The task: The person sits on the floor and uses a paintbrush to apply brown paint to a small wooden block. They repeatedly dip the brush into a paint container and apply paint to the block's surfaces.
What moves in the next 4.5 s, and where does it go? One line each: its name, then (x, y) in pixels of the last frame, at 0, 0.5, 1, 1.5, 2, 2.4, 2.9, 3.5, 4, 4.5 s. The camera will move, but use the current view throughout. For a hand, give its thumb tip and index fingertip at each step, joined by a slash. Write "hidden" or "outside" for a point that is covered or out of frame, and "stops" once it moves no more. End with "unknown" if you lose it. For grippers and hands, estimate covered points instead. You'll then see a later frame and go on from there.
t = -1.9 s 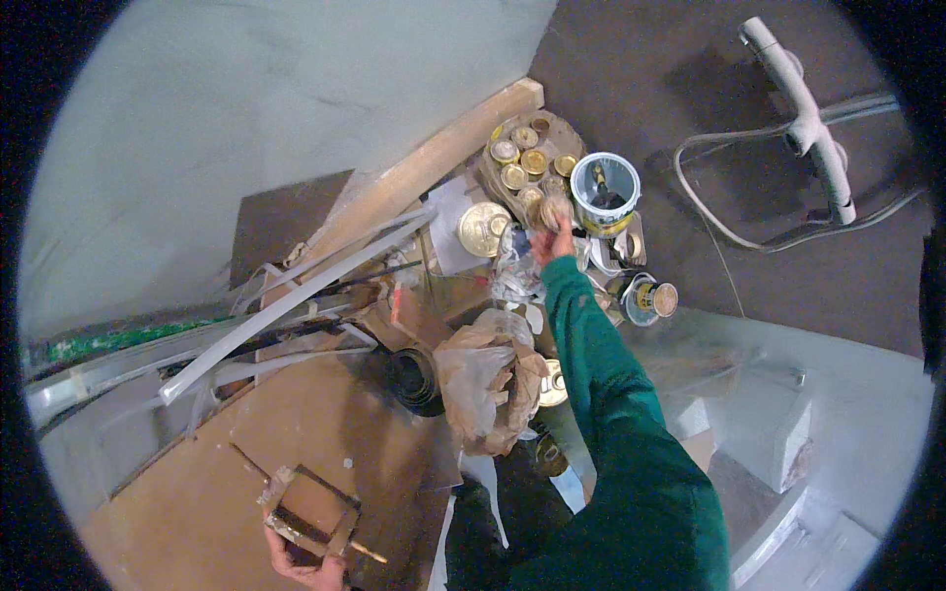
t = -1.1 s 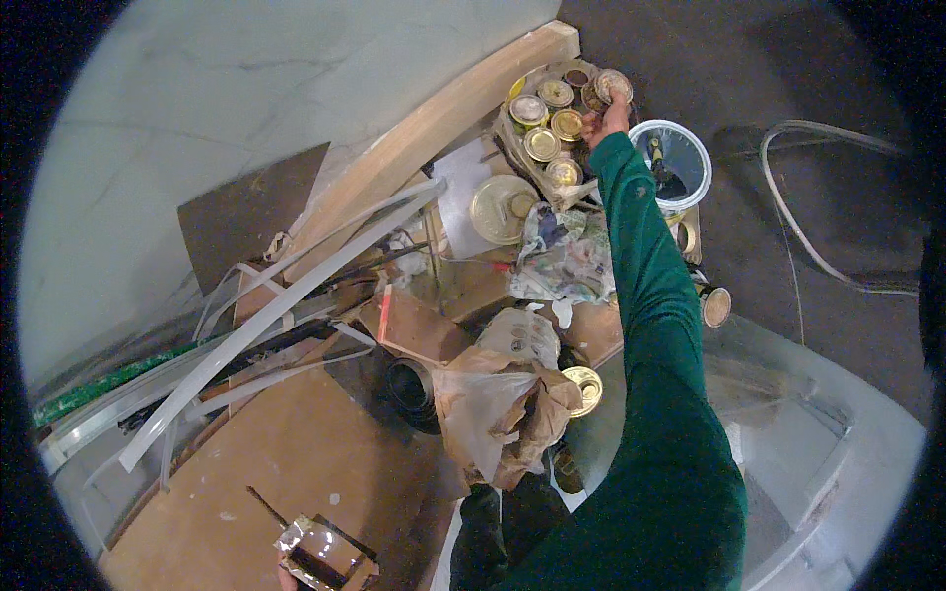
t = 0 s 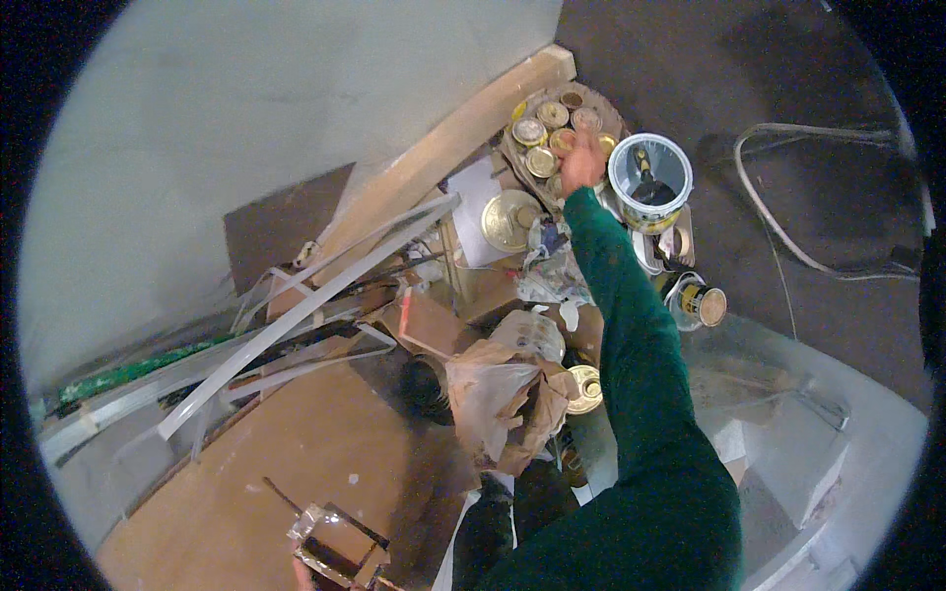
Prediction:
small square cardboard tray of brown paint: (340, 547) outside outside outside hidden hidden outside outside outside outside
long wooden-handled paintbrush: (331, 541) outside outside outside hidden hidden outside outside outside outside
left hand: (360, 546)/(302, 515) outside outside unknown
right hand: (584, 122)/(575, 127) (635, 253)/(536, 217) (491, 504)/(447, 480) (601, 541)/(601, 525) (575, 578)/(568, 567) (582, 586)/(573, 579) outside outside outside outside

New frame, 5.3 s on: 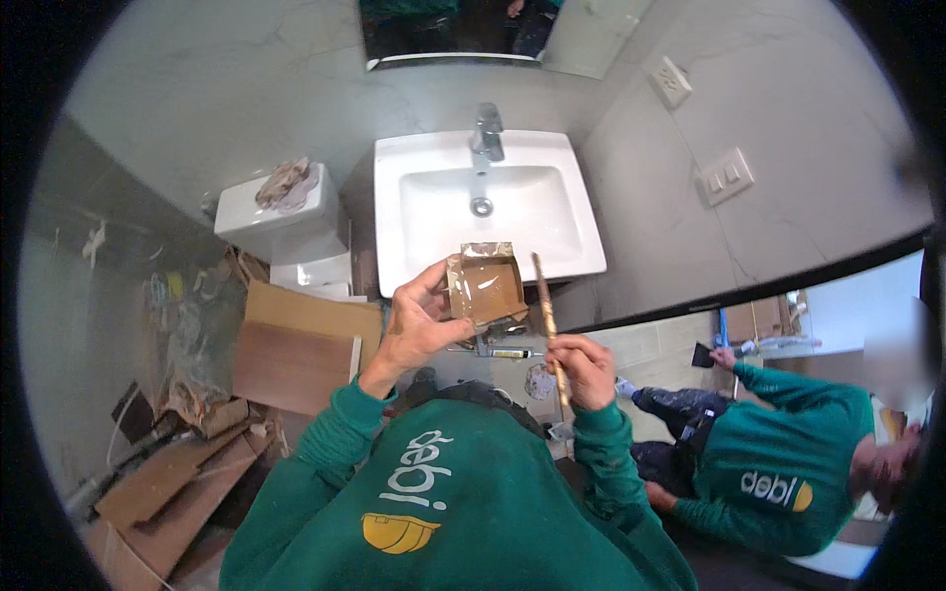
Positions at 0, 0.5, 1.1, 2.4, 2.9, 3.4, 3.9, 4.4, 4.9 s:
small square cardboard tray of brown paint: (488, 285) (466, 276) (467, 291) (439, 255) (485, 258) (604, 277) (663, 319) (678, 346) (711, 346)
long wooden-handled paintbrush: (550, 331) (639, 308) (567, 309) (546, 293) (613, 333) (704, 337) (734, 341) (734, 362) (758, 334)
left hand: (475, 324)/(466, 257) (460, 313)/(442, 245) (457, 326)/(445, 256) (422, 283)/(431, 224) (469, 290)/(479, 229) (601, 309)/(589, 249) (667, 354)/(642, 296) (680, 379)/(661, 321) (712, 374)/(695, 330)
right hand: (562, 353)/(548, 345) (670, 342)/(662, 316) (588, 307)/(573, 296) (569, 303)/(559, 286) (643, 356)/(634, 338) (726, 353)/(720, 340) (751, 355)/(746, 346) (753, 379)/(746, 371) (788, 338)/(777, 326)

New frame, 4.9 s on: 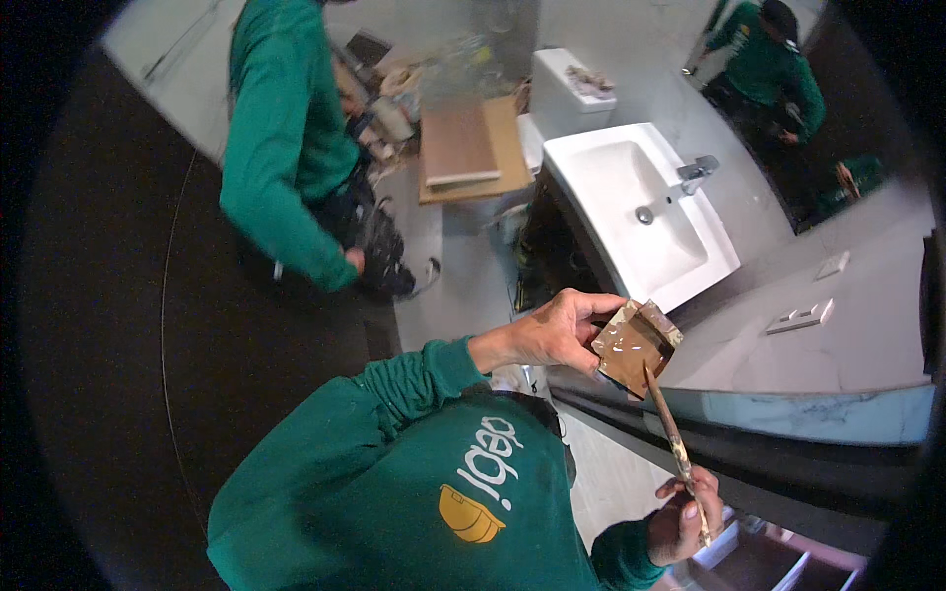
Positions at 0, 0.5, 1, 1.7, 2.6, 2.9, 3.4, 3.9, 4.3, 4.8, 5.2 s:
small square cardboard tray of brown paint: (636, 347) (586, 452) (525, 527) (519, 566) (497, 565) (617, 582) (792, 553) (829, 542) (864, 496) (885, 458) (904, 369)
long wooden-handled paintbrush: (677, 448) (674, 513) (644, 562) (656, 567) outside outside (781, 572) (814, 559) (855, 505) (874, 461) (895, 376)
left hand: (602, 371)/(644, 310) (553, 494)/(581, 410) (498, 562)/(511, 489) outside/(497, 539) (503, 587)/(492, 528) outside/(632, 555) (776, 574)/(804, 539) (817, 554)/(839, 528) (861, 486)/(874, 464) (740, 403)/(734, 413) (751, 401)/(745, 409)
right hand: (692, 511)/(700, 482) (710, 544)/(697, 522) (686, 589)/(677, 570) (709, 585)/(694, 568) outside outside/(741, 585) (793, 564)/(801, 544) (815, 561)/(833, 535) (857, 514)/(865, 496) (878, 473)/(882, 466) (898, 377)/(900, 378)

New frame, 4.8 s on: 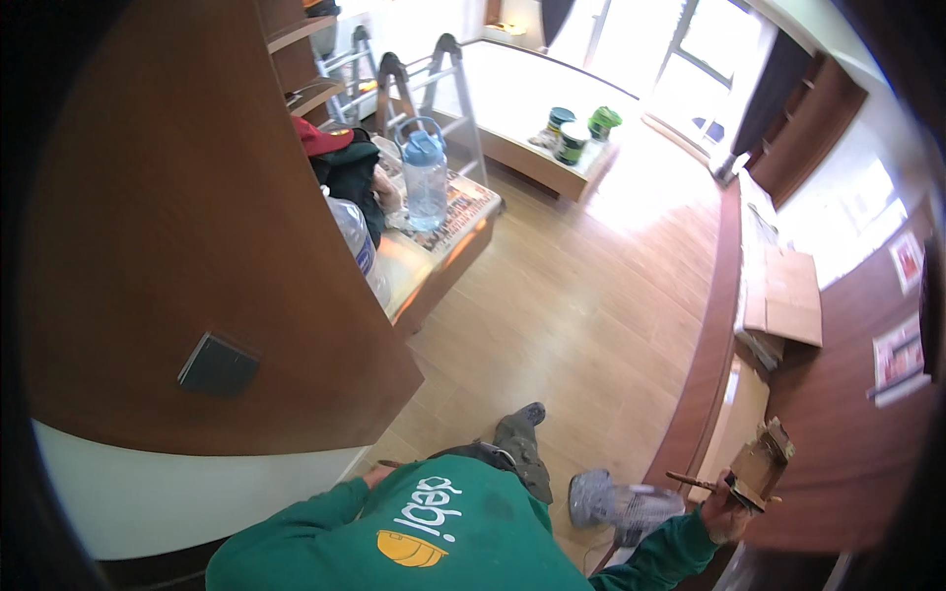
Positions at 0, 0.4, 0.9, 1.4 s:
small square cardboard tray of brown paint: (760, 465) (747, 239) (689, 115) (641, 62)
long wooden-handled paintbrush: (720, 488) (728, 268) (675, 146) (632, 92)
left hand: (392, 465)/(397, 477) (440, 447)/(443, 457) (486, 375)/(479, 375) (501, 289)/(507, 295)
right hand: (737, 513)/(760, 480) (737, 266)/(749, 260) (678, 131)/(686, 124) (636, 77)/(646, 70)

